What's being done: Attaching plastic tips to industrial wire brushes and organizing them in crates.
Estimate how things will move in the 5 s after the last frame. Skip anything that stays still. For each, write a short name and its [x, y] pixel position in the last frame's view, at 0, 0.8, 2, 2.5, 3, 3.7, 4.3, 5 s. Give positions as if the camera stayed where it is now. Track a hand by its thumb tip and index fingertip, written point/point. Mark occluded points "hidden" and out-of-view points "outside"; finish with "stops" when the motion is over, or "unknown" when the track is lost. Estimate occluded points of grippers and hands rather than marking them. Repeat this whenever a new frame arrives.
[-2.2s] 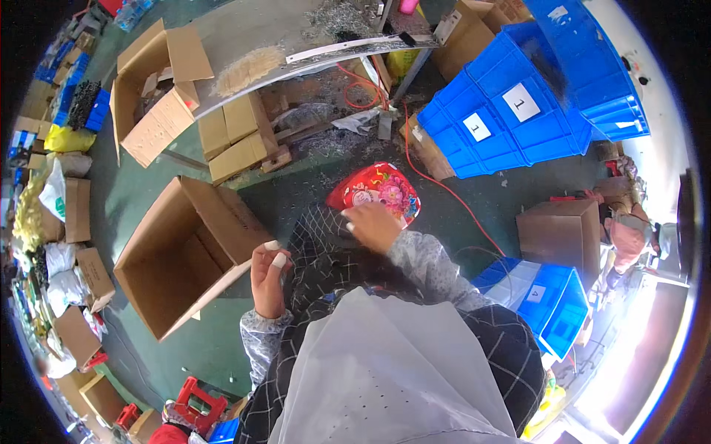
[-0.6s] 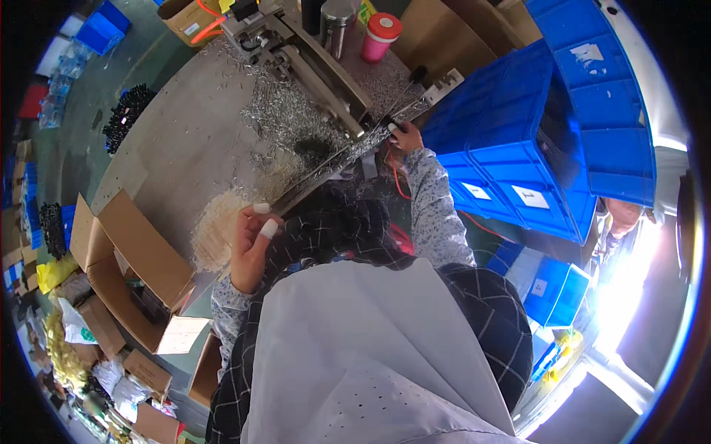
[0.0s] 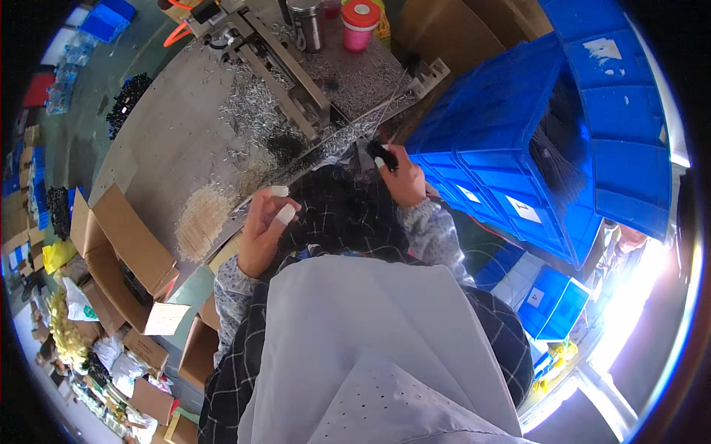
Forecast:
black bristle brush: [381, 154] [439, 157] [428, 154] [367, 160] [333, 146] [339, 129] [338, 119] [337, 118]
left hand: [290, 213]/[286, 193] [296, 210]/[299, 197] [299, 216]/[299, 205] [249, 225]/[255, 211] [248, 198]/[253, 186] [261, 176]/[266, 166] stops
right hand: [380, 163]/[390, 148] [444, 156]/[451, 128] [457, 143]/[444, 125] [442, 140]/[436, 125] [520, 130]/[539, 130] stops

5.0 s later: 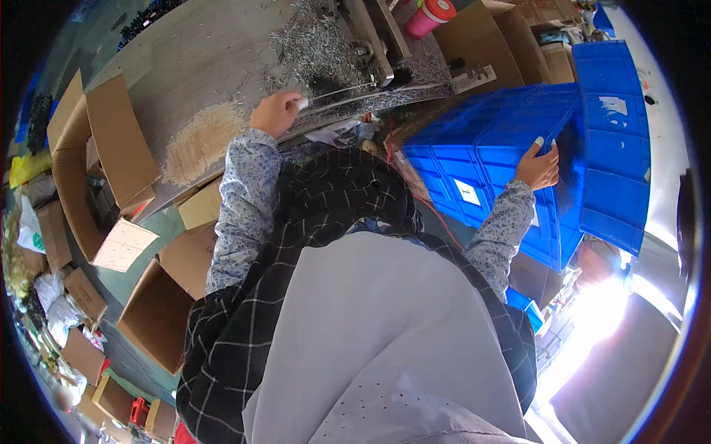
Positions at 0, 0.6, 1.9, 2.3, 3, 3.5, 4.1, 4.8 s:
black bristle brush: [398, 78] [396, 79] [396, 84] [394, 84] [333, 77] [329, 80] stops
thin twisted wire stem: hidden hidden hidden hidden hidden [271, 61] [288, 57] [288, 57]
left hand: [296, 104]/[300, 97] [296, 104]/[297, 98] [283, 113]/[285, 105] [280, 126]/[282, 117] [262, 139]/[264, 131] [275, 96]/[273, 97] [320, 76]/[305, 60] [338, 85]/[320, 54]
right hand: [541, 138]/[553, 144] [540, 139]/[553, 144] [541, 141]/[554, 147] [434, 108]/[444, 103] [367, 102]/[360, 105] [356, 139]/[352, 138] [398, 135]/[394, 133] [386, 150]/[381, 141]

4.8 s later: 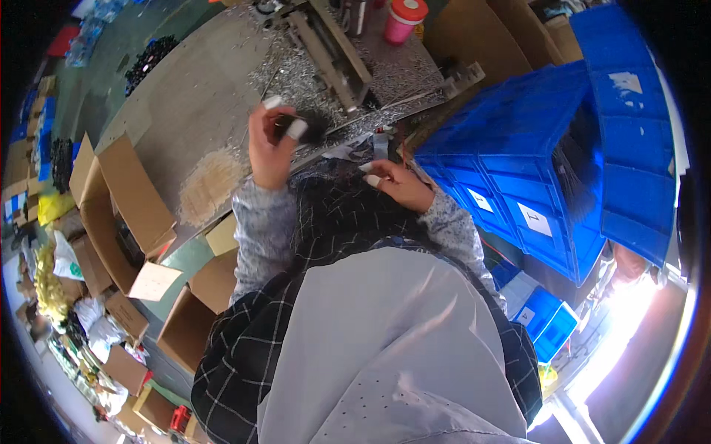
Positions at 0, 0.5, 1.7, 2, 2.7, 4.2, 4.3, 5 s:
black bristle brush: [284, 127] [297, 177] [329, 162] [323, 173] [314, 134] [333, 114] stops
left hand: [301, 129]/[276, 102] [307, 195]/[275, 155] [312, 177]/[311, 159] [307, 183]/[307, 167] [311, 143]/[310, 154] [322, 118]/[322, 132] stops
right hand: [370, 179]/[367, 168] [330, 172]/[317, 166] [351, 159]/[357, 154] [347, 168]/[353, 164] [557, 168]/[564, 165] [562, 164]/[566, 165] stops

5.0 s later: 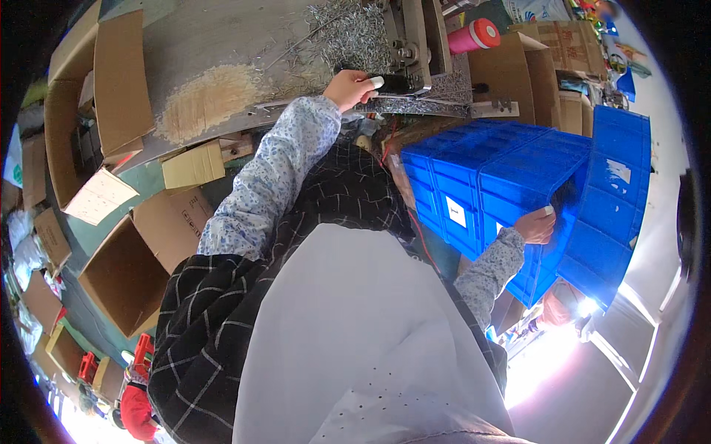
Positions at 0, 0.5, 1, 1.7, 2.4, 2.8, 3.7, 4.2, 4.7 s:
black bristle brush: [391, 84] [392, 84] [393, 84] [371, 78] [237, 102] [216, 108] [248, 133] [294, 99] [435, 68]
black brush with looped wire handle: hidden hidden hidden hidden hidden hidden [400, 83] [470, 135] [532, 69]
left hand: [381, 80]/[368, 94] [382, 81]/[370, 95] [380, 81]/[365, 95] [348, 75]/[354, 81] [226, 85]/[237, 81] [206, 91]/[215, 91] [242, 110]/[251, 111] [304, 65]/[309, 68] [455, 77]/[453, 63]
right hand: [551, 207]/[550, 209] [551, 208]/[550, 209] [550, 208]/[551, 209] [548, 207]/[550, 208] [545, 207]/[547, 209] [541, 200]/[546, 202] [393, 91]/[404, 82] [464, 134]/[461, 124] [543, 71]/[528, 45]

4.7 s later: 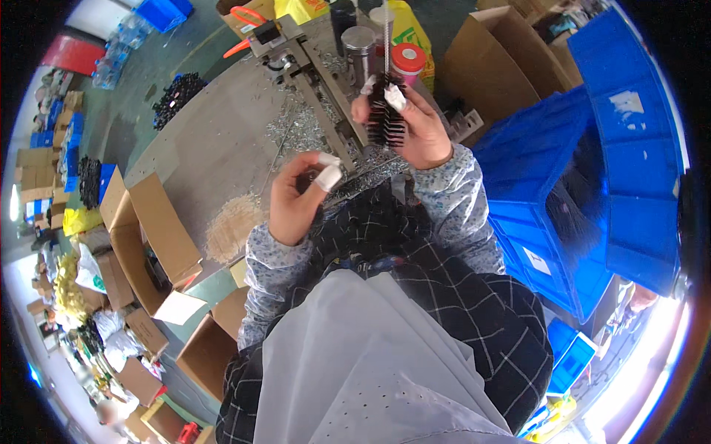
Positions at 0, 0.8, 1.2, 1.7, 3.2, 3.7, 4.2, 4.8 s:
black bristle brush: [309, 181] [267, 206] [251, 217] [219, 227] hidden [250, 211] [264, 203] [292, 250]
black brush with looped wire handle: [386, 111] [293, 144] [265, 166] [222, 187] [305, 213] [363, 143] [342, 163] [281, 194]
left hand: [330, 175]/[328, 160] [274, 183]/[275, 181] [231, 194]/[244, 195] [191, 210]/[207, 202] [317, 217]/[318, 206] [265, 210]/[259, 190] [283, 194]/[274, 170] [278, 237]/[287, 231]
right hand: [397, 102]/[366, 90] [338, 116]/[318, 94] [416, 93]/[379, 89] [494, 103]/[460, 101] [473, 134]/[447, 142] [586, 174]/[570, 170] [576, 172]/[557, 166] [388, 188]/[381, 201]

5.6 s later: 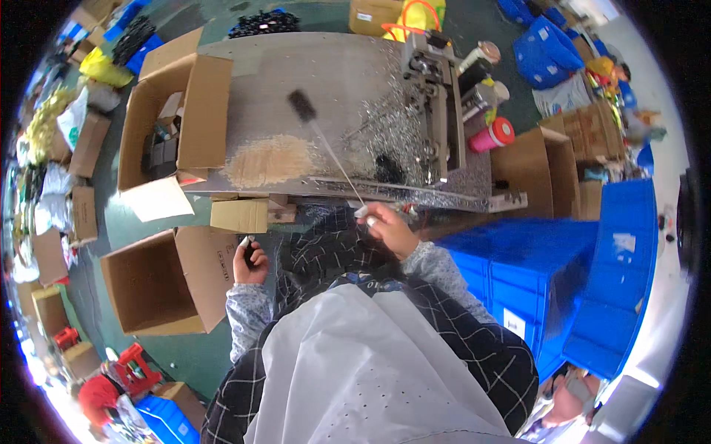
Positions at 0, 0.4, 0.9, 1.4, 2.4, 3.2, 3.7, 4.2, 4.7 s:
black bristle brush: [250, 254] [278, 211] [317, 200] [347, 196] hidden hidden hidden hidden hidden
black brush with looped wire handle: [302, 107] [395, 187] [419, 164] [492, 185] [482, 181] [500, 186] [387, 170] [390, 139] [367, 92]
left hand: [242, 242]/[250, 239] [278, 194]/[286, 197] [323, 182]/[327, 185] [352, 185]/[357, 194] [341, 171]/[342, 177] [294, 153]/[292, 141] [296, 169]/[287, 152] [310, 166]/[300, 156] [310, 218]/[306, 210]
right hand: [369, 222]/[362, 216] [420, 280]/[425, 272] [445, 255]/[446, 246] [482, 278]/[485, 269] [478, 266]/[478, 259] [471, 290]/[476, 281] [429, 249]/[422, 242] [425, 220]/[419, 213] [370, 243]/[365, 222]

